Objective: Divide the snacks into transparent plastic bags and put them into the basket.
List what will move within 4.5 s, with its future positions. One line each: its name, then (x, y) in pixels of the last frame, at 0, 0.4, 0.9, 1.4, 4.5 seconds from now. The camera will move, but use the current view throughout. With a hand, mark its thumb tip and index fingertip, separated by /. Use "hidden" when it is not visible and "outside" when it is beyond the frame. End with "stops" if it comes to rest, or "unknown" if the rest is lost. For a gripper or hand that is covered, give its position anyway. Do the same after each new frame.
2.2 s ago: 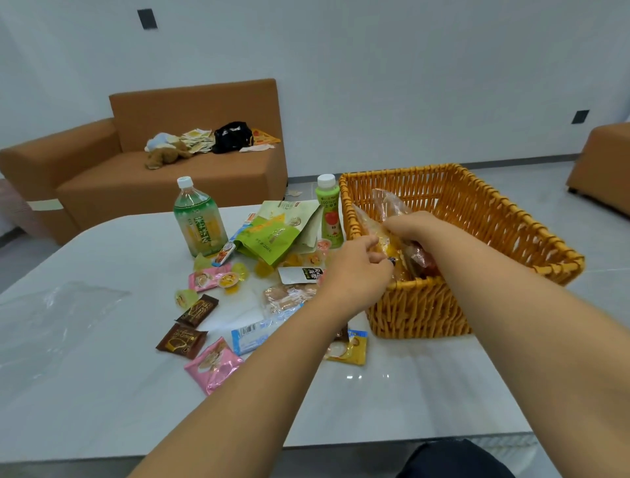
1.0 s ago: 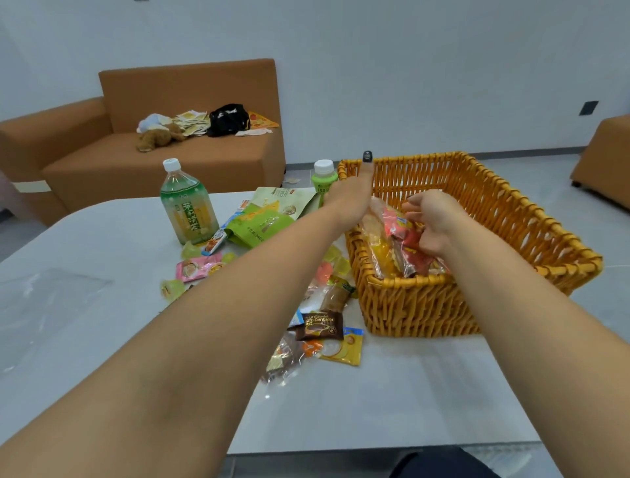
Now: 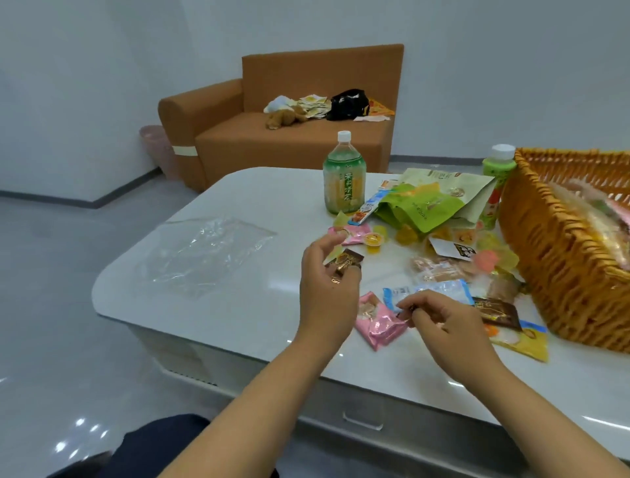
clear plastic bag with white lettering: (209, 252) (211, 250) (270, 226) (374, 239) (447, 386)
left hand: (348, 267)/(347, 238) (245, 279)/(215, 258) (249, 249)/(252, 219) (288, 258)/(308, 231) (359, 404)/(368, 322)
right hand: (416, 313)/(397, 309) (391, 314)/(370, 307) (394, 307)/(377, 304) (410, 290)/(421, 276) (379, 375)/(355, 352)

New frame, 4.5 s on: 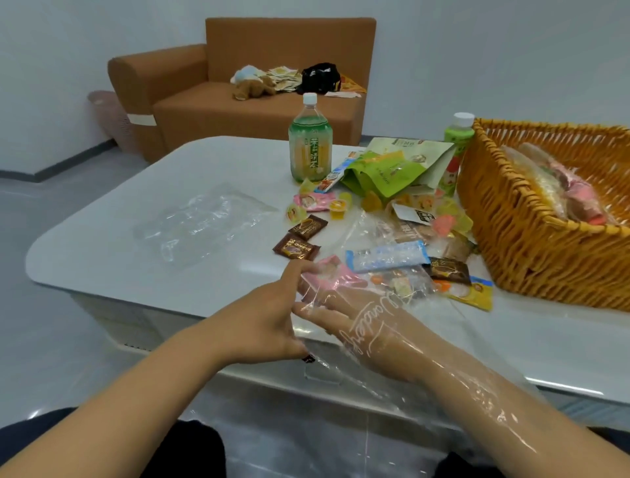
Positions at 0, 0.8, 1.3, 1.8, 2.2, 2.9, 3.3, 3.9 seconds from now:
clear plastic bag with white lettering: (404, 340) (423, 341) (430, 351) (397, 317) (296, 222) (292, 224) (283, 228) (303, 230)
clear pack of round biscuits: (404, 233) (404, 233) (404, 233) (404, 233) (404, 233) (385, 248) (363, 249) (403, 222)
left hand: (316, 353)/(326, 274) (318, 351)/(323, 279) (337, 359)/(332, 275) (307, 327)/(301, 274) (261, 277)/(235, 250) (254, 284)/(230, 248) (245, 287)/(223, 252) (259, 288)/(231, 237)

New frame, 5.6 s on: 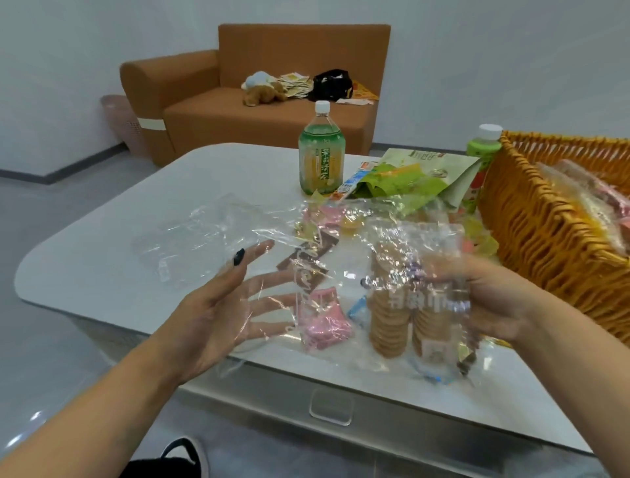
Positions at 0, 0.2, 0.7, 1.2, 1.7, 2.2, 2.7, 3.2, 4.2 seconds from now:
clear plastic bag with white lettering: (349, 291) (380, 304) (433, 365) (406, 334) (293, 228) (313, 242) (348, 283) (302, 233) (358, 275)
clear pack of round biscuits: (411, 301) (390, 325) (352, 367) (323, 334) (245, 271) (256, 280) (284, 299) (255, 280) (311, 304)
long blue and white snack packet: (358, 311) (358, 311) (358, 311) (358, 311) (401, 333) (439, 251) (449, 280) (414, 261) (414, 261)
nut packet with orange labels: (467, 355) (467, 355) (467, 355) (467, 355) (467, 355) (467, 355) (467, 355) (467, 355) (514, 257)
left hand: (259, 266)/(282, 245) (302, 295)/(303, 262) (344, 311)/(343, 283) (318, 309)/(326, 300) (233, 247)/(241, 238) (244, 255)/(248, 243) (273, 268)/(272, 255) (238, 247)/(241, 243) (297, 271)/(289, 262)

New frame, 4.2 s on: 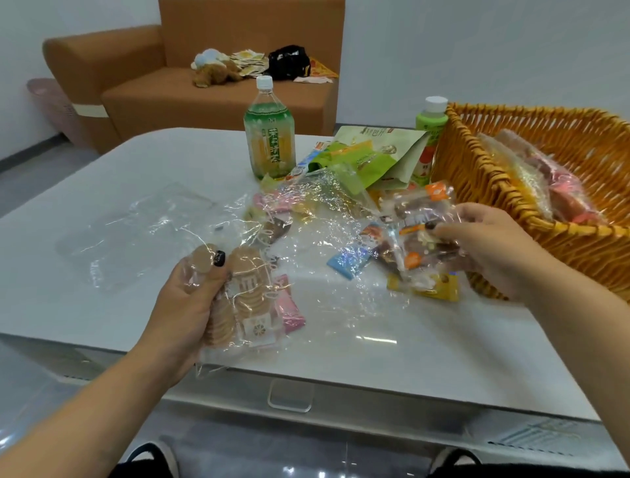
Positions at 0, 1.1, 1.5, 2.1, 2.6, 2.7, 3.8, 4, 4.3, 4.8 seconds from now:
clear plastic bag with white lettering: (300, 261) (343, 321) (281, 288) (159, 239) (201, 241) (211, 244) (273, 230) (268, 246) (287, 295) (324, 326)
clear pack of round biscuits: (239, 298) (273, 366) (231, 347) hidden hidden hidden hidden hidden hidden (256, 390)
nut packet with orange labels: (421, 232) (252, 315) (189, 307) (95, 278) (87, 276) (94, 281) (160, 293) (157, 301) (152, 341) (198, 369)
square pink snack packet: (286, 306) (286, 306) (286, 306) (258, 312) (298, 290) (330, 255) (428, 206) (396, 234) (353, 262) (295, 272)
left hand: (230, 262)/(227, 253) (283, 284)/(275, 274) (216, 284)/(217, 274) (107, 246)/(114, 248) (145, 237)/(144, 245) (155, 239)/(150, 246) (191, 249)/(205, 248) (187, 257)/(206, 250) (212, 292)/(228, 278) (259, 303)/(260, 274)

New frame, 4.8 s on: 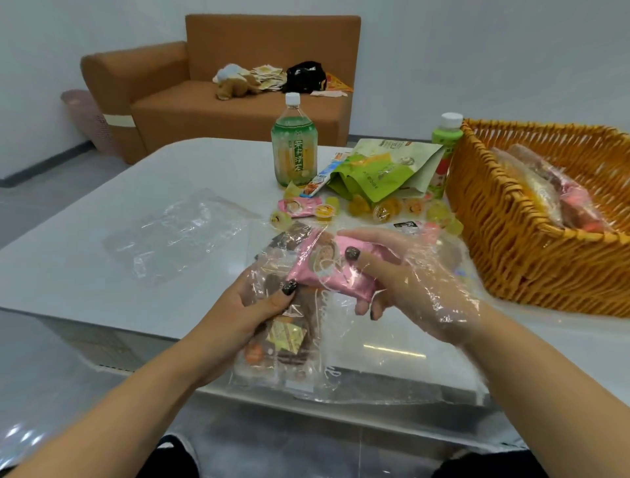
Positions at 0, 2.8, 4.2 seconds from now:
clear plastic bag with white lettering: (354, 315) (236, 240) (334, 298)
nut packet with orange labels: (283, 325) (202, 277) (249, 312)
square pink snack packet: (335, 264) (162, 224) (274, 234)
pink candy packet: (300, 206) (331, 206) (371, 262)
left hand: (299, 292)/(296, 269) (163, 221)/(182, 226) (258, 231)/(284, 253)
right hand: (348, 258)/(338, 232) (326, 216)/(326, 213) (387, 264)/(367, 254)

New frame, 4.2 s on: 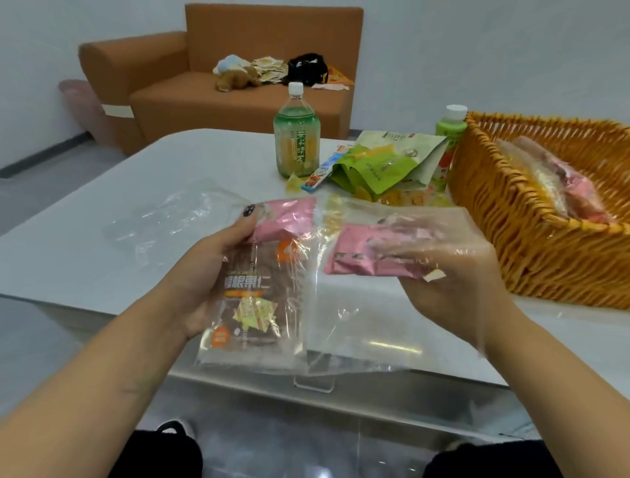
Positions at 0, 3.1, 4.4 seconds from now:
clear plastic bag with white lettering: (340, 286) (353, 290) (308, 256)
nut packet with orange labels: (254, 299) (293, 320) (267, 293)
square pink snack packet: (281, 220) (283, 237) (247, 225)
left hand: (264, 217)/(290, 240) (272, 241)/(294, 248) (245, 227)/(256, 229)
right hand: (393, 252)/(373, 242) (398, 240)/(379, 239) (422, 300)/(443, 301)

